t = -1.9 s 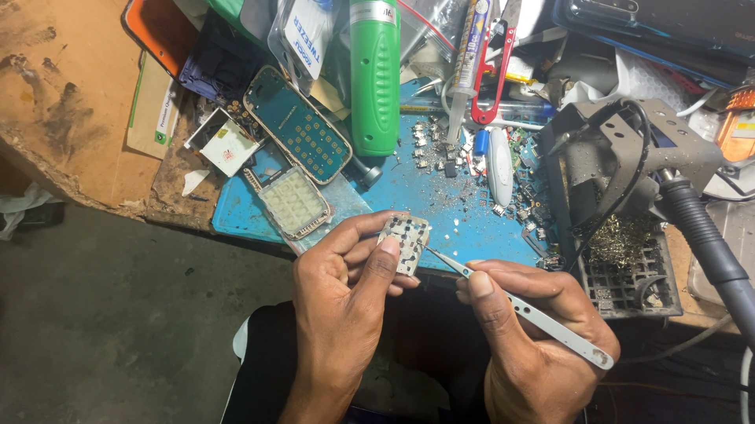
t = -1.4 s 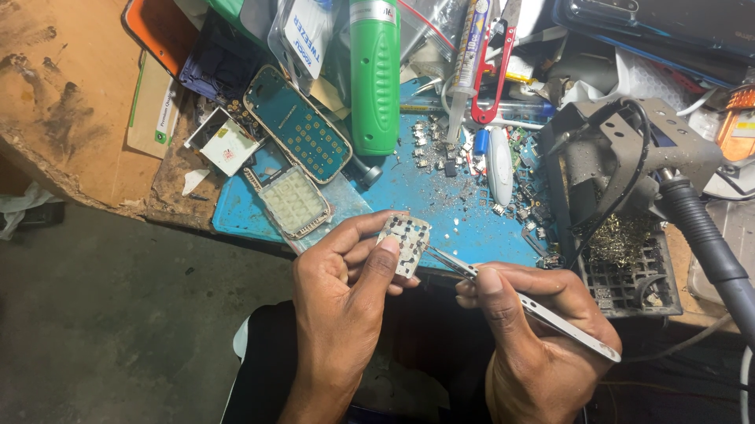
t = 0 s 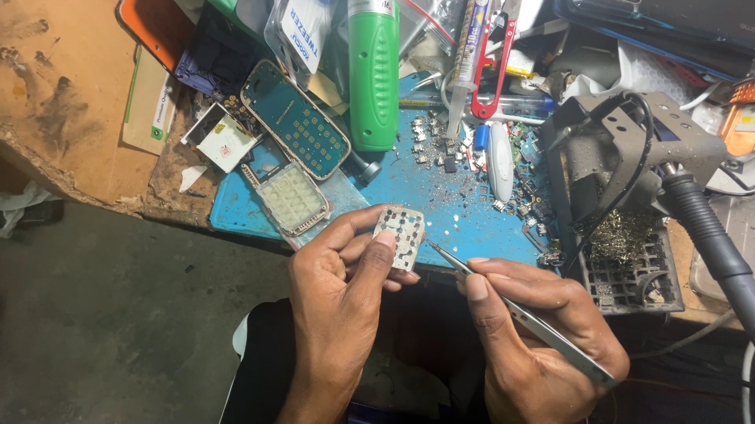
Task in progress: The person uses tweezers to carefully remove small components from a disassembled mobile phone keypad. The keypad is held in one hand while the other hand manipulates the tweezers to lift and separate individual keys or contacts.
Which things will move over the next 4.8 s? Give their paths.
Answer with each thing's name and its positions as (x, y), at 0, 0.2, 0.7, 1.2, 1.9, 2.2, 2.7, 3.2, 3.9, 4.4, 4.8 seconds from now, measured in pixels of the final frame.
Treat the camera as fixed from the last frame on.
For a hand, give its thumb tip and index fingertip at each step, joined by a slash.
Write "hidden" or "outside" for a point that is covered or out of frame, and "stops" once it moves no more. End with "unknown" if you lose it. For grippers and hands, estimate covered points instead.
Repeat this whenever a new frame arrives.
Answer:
left hand: (391, 234)/(396, 212) (392, 234)/(397, 211) (394, 235)/(398, 212) (393, 234)/(396, 211) (391, 234)/(394, 212) (385, 231)/(385, 205) (378, 229)/(379, 206) stops
right hand: (478, 278)/(494, 283) (472, 279)/(487, 283) (473, 279)/(488, 282) (473, 279)/(492, 283) (471, 282)/(490, 285) (494, 280)/(509, 289) (485, 280)/(497, 282) (479, 283)/(490, 286) (489, 283)/(499, 288) stops

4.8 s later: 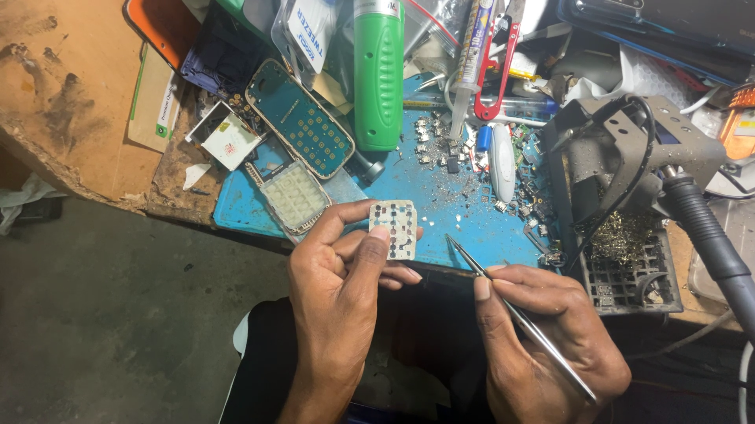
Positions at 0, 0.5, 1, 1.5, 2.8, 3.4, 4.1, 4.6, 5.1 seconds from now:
right hand: (490, 282)/(499, 287) (493, 281)/(505, 284) (478, 284)/(498, 285) (474, 278)/(493, 278) (469, 282)/(487, 285) (468, 281)/(485, 284) (465, 284)/(482, 287) stops

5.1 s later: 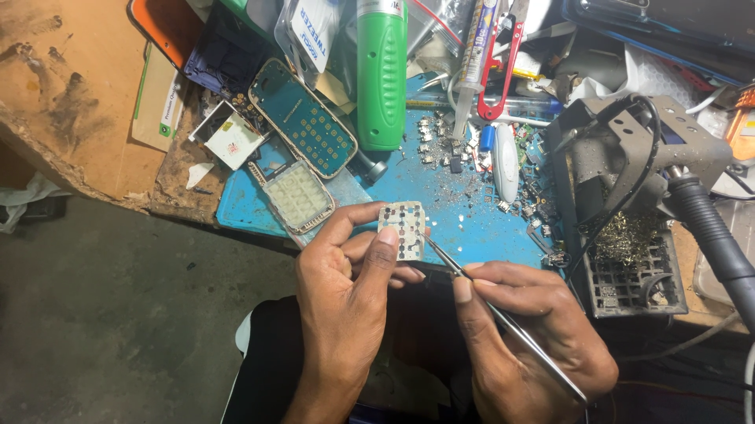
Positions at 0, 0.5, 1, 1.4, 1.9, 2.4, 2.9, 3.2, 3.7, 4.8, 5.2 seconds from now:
left hand: (394, 228)/(393, 211) (396, 228)/(397, 212) (396, 230)/(397, 212) (397, 229)/(396, 211) (378, 228)/(379, 207) (379, 227)/(378, 206) (379, 226)/(381, 208) (377, 226)/(378, 207) (390, 234)/(389, 207) (405, 239)/(398, 214) (402, 237)/(396, 213)
right hand: (464, 283)/(480, 289) (461, 282)/(477, 289) (468, 283)/(485, 291) (480, 284)/(500, 292) (476, 276)/(490, 278) (470, 273)/(486, 276) (469, 273)/(485, 275) (473, 274)/(489, 276) (468, 285)/(486, 285) (468, 276)/(483, 279) (475, 274)/(486, 277)

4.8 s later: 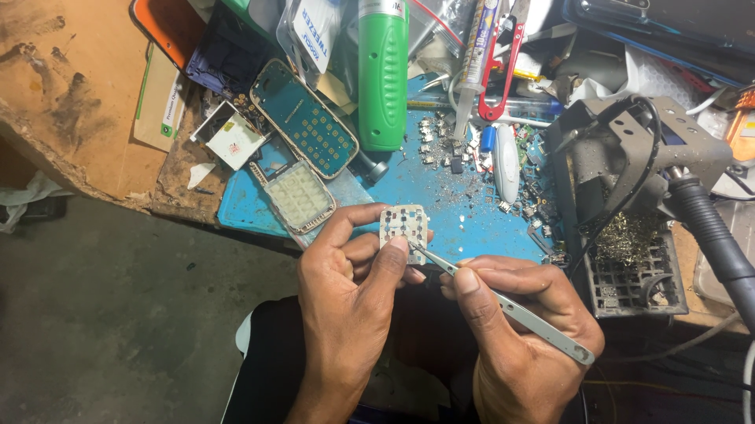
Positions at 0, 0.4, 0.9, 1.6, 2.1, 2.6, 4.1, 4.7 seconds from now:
left hand: (403, 239)/(396, 214) (400, 237)/(395, 213) (396, 234)/(394, 210) (397, 237)/(395, 211) (399, 240)/(397, 213) (398, 240)/(396, 213) (369, 226)/(380, 222) (400, 245)/(408, 249)
right hand: (466, 275)/(481, 278) (473, 273)/(484, 276) (467, 277)/(484, 279) (462, 279)/(480, 282) (459, 281)/(477, 282) (459, 281)/(477, 284) (489, 285)/(495, 270) (449, 281)/(444, 271)

